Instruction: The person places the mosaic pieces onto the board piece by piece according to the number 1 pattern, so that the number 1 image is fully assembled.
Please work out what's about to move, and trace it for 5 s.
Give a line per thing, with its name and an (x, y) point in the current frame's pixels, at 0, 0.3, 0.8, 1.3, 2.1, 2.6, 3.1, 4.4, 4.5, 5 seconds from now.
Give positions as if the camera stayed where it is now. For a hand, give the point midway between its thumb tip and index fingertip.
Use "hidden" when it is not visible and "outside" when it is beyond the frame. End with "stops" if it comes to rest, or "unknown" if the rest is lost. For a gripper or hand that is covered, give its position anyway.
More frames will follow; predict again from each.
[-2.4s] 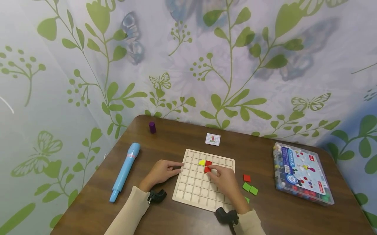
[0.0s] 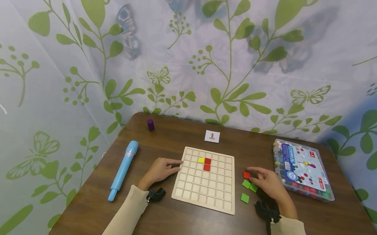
red square tile: (246, 175) (246, 175) (246, 174) (246, 174) (246, 172) (246, 171) (245, 169) (232, 168) (230, 168) (220, 171)
right hand: (251, 174) (250, 175) (250, 175) (250, 175) (250, 173) (249, 171) (248, 170) (235, 169) (233, 170) (223, 173)

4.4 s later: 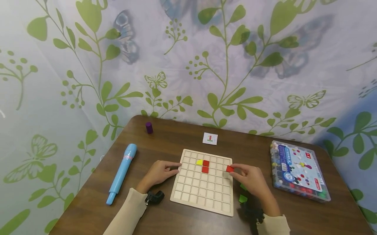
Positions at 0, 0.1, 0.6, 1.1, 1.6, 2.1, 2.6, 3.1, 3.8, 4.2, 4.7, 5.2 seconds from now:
red square tile: (230, 169) (228, 169) (218, 172) (211, 175) (208, 174) (205, 176) stops
right hand: (233, 171) (230, 171) (221, 174) (213, 177) (210, 177) (208, 178) (208, 178) (207, 178) (207, 178) (207, 178) (216, 173) (233, 173)

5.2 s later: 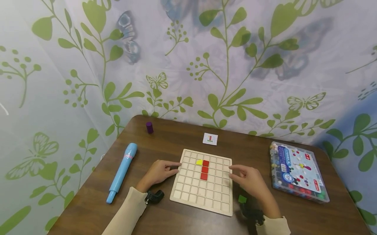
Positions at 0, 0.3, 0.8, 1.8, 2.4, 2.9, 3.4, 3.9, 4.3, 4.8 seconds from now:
green square tile: (243, 186) (243, 186) (243, 186) (244, 186) (244, 185) (243, 184) (242, 183) (240, 181) (240, 179) (237, 178)
right hand: (232, 173) (238, 177) (244, 183) (247, 187) (246, 186) (246, 184) (244, 184) (243, 182) (242, 181) (239, 179)

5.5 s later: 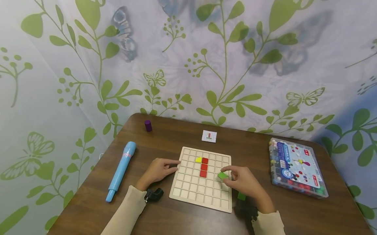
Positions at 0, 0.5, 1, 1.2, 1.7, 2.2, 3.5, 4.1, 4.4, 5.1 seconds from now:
green square tile: (222, 176) (209, 179) (202, 181) (199, 180) (196, 180) stops
right hand: (224, 177) (211, 181) (204, 182) (202, 182) (198, 182) (198, 181) (197, 181) (199, 181) (200, 181) (214, 176)

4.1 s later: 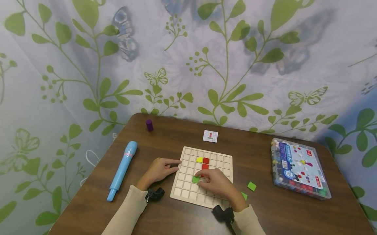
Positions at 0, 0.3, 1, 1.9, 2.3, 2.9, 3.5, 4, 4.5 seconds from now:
right hand: (200, 182) (201, 181) (215, 176) (239, 178) (252, 185) (256, 187) stops

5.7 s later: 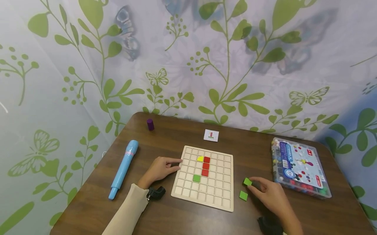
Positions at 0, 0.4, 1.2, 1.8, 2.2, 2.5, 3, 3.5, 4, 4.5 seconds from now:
green square tile: (247, 182) (242, 179) (226, 175) (213, 175) (207, 176) (206, 178) stops
right hand: (251, 184) (246, 181) (230, 178) (216, 178) (210, 178) (209, 180) stops

